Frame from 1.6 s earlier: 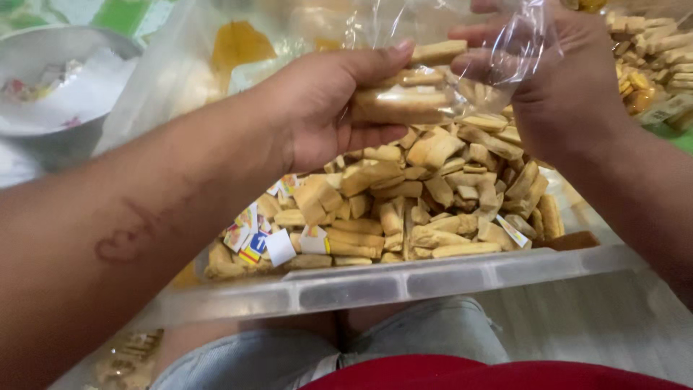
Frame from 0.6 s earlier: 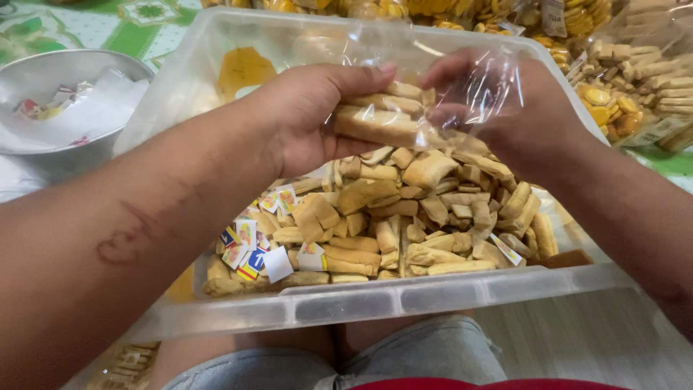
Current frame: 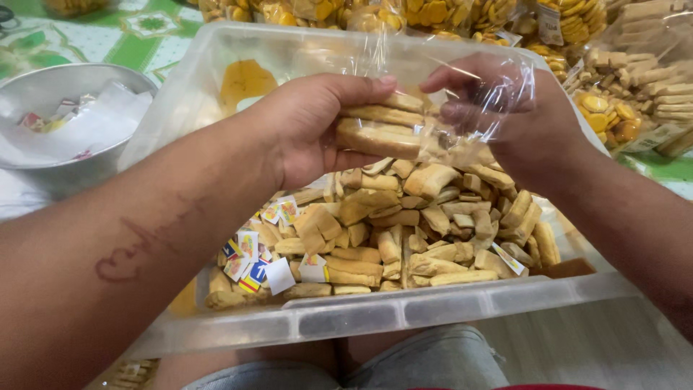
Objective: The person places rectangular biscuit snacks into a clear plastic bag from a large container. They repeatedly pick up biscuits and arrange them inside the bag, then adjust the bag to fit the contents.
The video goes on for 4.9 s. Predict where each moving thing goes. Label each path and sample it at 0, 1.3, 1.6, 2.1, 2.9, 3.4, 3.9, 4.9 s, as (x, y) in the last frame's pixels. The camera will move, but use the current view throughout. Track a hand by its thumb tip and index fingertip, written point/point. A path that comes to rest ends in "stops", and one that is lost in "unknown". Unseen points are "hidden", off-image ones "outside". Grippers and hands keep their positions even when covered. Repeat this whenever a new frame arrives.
clear plastic bag of biscuits: (422, 103) (399, 96) (395, 93) (387, 86) (384, 101) (383, 90) (380, 91) (398, 92)
rectangular biscuit: (395, 101) (374, 90) (372, 90) (357, 81) (360, 87) (360, 66) (355, 71) (373, 80)
left hand: (389, 81)/(396, 95) (363, 72)/(375, 89) (360, 71)/(373, 89) (344, 63)/(358, 79) (362, 76)/(373, 92) (351, 55)/(367, 72) (341, 52)/(363, 73) (373, 56)/(385, 79)
right hand: (447, 116)/(433, 94) (427, 160)/(438, 150) (448, 129)/(455, 120) (507, 43)/(510, 45) (472, 131)/(474, 125) (451, 134)/(456, 129) (441, 96)/(438, 110) (432, 76)/(420, 56)

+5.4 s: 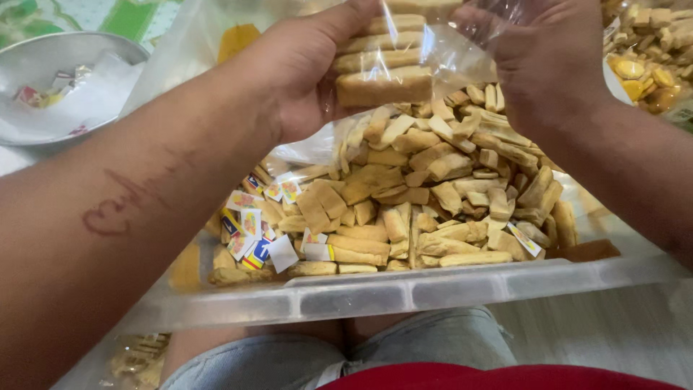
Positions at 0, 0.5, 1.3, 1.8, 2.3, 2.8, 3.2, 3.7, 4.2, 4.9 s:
clear plastic bag of biscuits: (412, 46) (403, 72) (390, 88) (385, 68) (383, 59) (393, 60) (392, 65) (400, 67) (394, 75) (388, 86)
rectangular biscuit: (388, 25) (376, 66) (371, 79) (358, 56) (354, 38) (362, 47) (365, 52) (371, 53) (364, 67) (359, 77)
rectangular biscuit: (422, 5) (389, 49) (385, 61) (363, 36) (350, 23) (361, 27) (374, 28) (383, 27) (376, 46) (369, 60)
rectangular biscuit: hidden hidden hidden (508, 35) (468, 28) (437, 18) (426, 14) (403, 19) (380, 23) (370, 37)
left hand: outside/(391, 28) (389, 35)/(399, 59) (381, 51)/(392, 72) (349, 22)/(371, 47) (340, 12)/(368, 34) (340, 8)/(380, 35) (371, 13)/(384, 32) (372, 13)/(388, 32) (371, 22)/(382, 43) (370, 33)/(384, 53)
right hand: (459, 9)/outside (468, 53)/(440, 48) (433, 136)/(424, 112) (515, 10)/(500, 13) (513, 4)/(491, 18) (469, 26)/(473, 17) (469, 27)/(469, 20) (452, 17)/(462, 21) (435, 56)/(406, 28) (429, 76)/(406, 56)

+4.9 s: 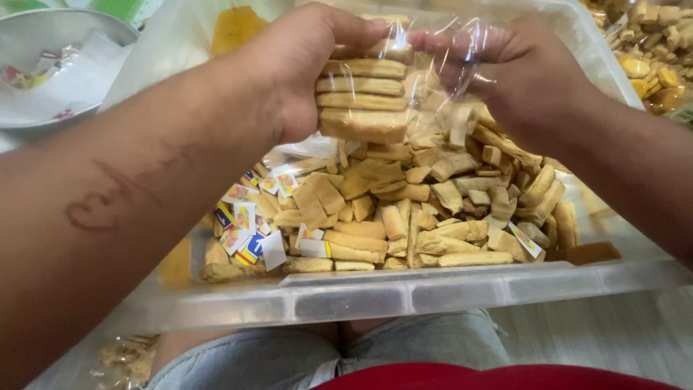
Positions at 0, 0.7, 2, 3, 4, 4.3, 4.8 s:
clear plastic bag of biscuits: (395, 78) (398, 85) (383, 95) (372, 62) (373, 64) (376, 72) (375, 74)
rectangular biscuit: (366, 68) (368, 79) (356, 91) (341, 67) (341, 65) (345, 76) (346, 75)
rectangular biscuit: (377, 50) (381, 60) (363, 74) (344, 49) (344, 48) (349, 58) (350, 58)
rectangular biscuit: (379, 25) (378, 35) (365, 53) (351, 27) (352, 27) (355, 38) (357, 38)
left hand: (379, 21)/(392, 43) (384, 37)/(394, 52) (375, 41)/(388, 62) (359, 1)/(364, 23) (350, 6)/(357, 25) (361, 14)/(372, 26) (364, 16)/(369, 32)
right hand: (439, 69)/(416, 47) (433, 61)/(420, 47) (430, 101)/(395, 73) (501, 57)/(491, 53) (465, 90)/(450, 99) (401, 168)/(384, 137) (419, 164)/(405, 141)

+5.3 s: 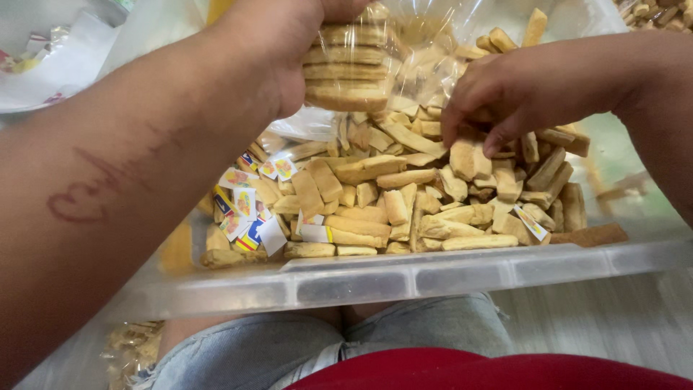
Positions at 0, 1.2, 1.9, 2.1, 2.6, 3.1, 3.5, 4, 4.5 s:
clear plastic bag of biscuits: (379, 54) (382, 58) (382, 47) (379, 44) (378, 43) (391, 54) (393, 57) (394, 68) (383, 90)
rectangular biscuit: (344, 55) (350, 61) (346, 55) (344, 49) (342, 48) (356, 44) (361, 50) (361, 57) (352, 82)
rectangular biscuit: (350, 36) (355, 42) (348, 35) (346, 30) (343, 28) (363, 21) (366, 29) (366, 37) (363, 65)
rectangular biscuit: (357, 15) (364, 21) (353, 12) (349, 8) (346, 5) outside (362, 2) (364, 11) (351, 31)
rectangular biscuit: hidden (469, 77) (475, 24) (476, 8) (499, 9) (443, 8) (440, 15) (431, 29) (421, 58)
left hand: outside/(367, 10) outside/(379, 8) outside/(371, 6) outside/(367, 6) outside/(363, 6) outside/(384, 13) outside/(381, 23) (372, 0)/(386, 31) (395, 36)/(396, 61)
right hand: (487, 159)/(454, 140) (447, 110)/(461, 85) outside/(538, 1) outside outside/(572, 9) (474, 15)/(473, 5) (469, 26)/(464, 8) (465, 39)/(453, 27) (448, 69)/(439, 60)

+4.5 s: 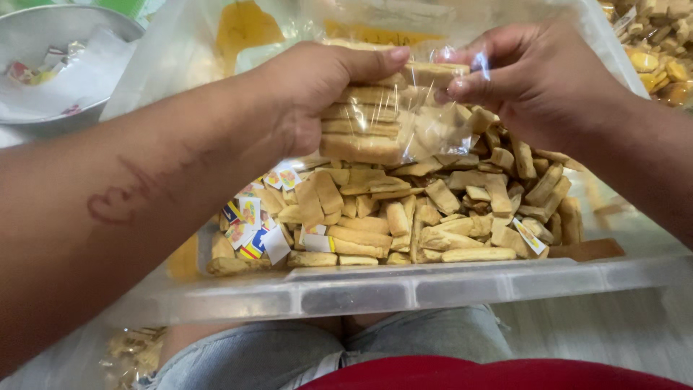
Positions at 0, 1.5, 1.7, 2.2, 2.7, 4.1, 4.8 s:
clear plastic bag of biscuits: (392, 104) (407, 54) (396, 38) (410, 62) (419, 51) (417, 51) (438, 57)
left hand: (404, 54)/(405, 77) (373, 25)/(376, 34) (379, 22)/(375, 22) (425, 68)/(422, 52) (425, 60)/(416, 57) unknown
right hand: (455, 84)/(447, 75) (543, 38)/(526, 29) (499, 45)/(486, 55) (451, 58)/(442, 61) (461, 53)/(446, 47) (480, 51)/(475, 50) (463, 78)/(458, 68)

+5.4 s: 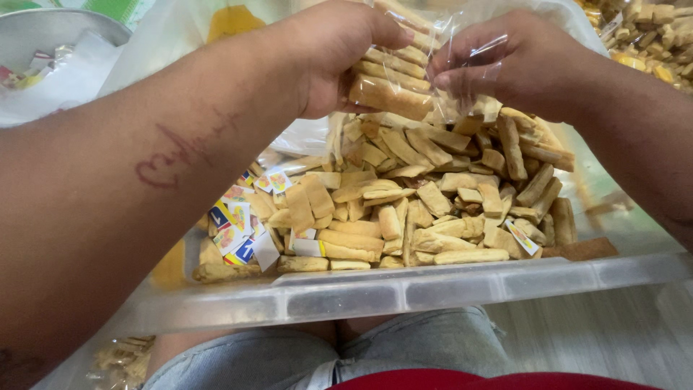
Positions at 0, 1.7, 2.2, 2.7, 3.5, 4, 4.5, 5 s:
clear plastic bag of biscuits: (417, 63) (395, 77) (401, 78) (404, 82) (407, 71) (417, 57) stops
left hand: (405, 36)/(412, 46) (375, 36)/(394, 50) (377, 49)/(394, 62) (376, 49)/(393, 57) (379, 36)/(394, 53) (385, 20)/(396, 31) (398, 9)/(404, 26) (405, 4)/(412, 39)
right hand: (442, 85)/(435, 79) (436, 73)/(429, 65) (439, 62)/(432, 58) (438, 79)/(425, 69) (446, 79)/(430, 65) (457, 34)/(446, 20) (445, 27)/(445, 22) (446, 25)/(472, 24)

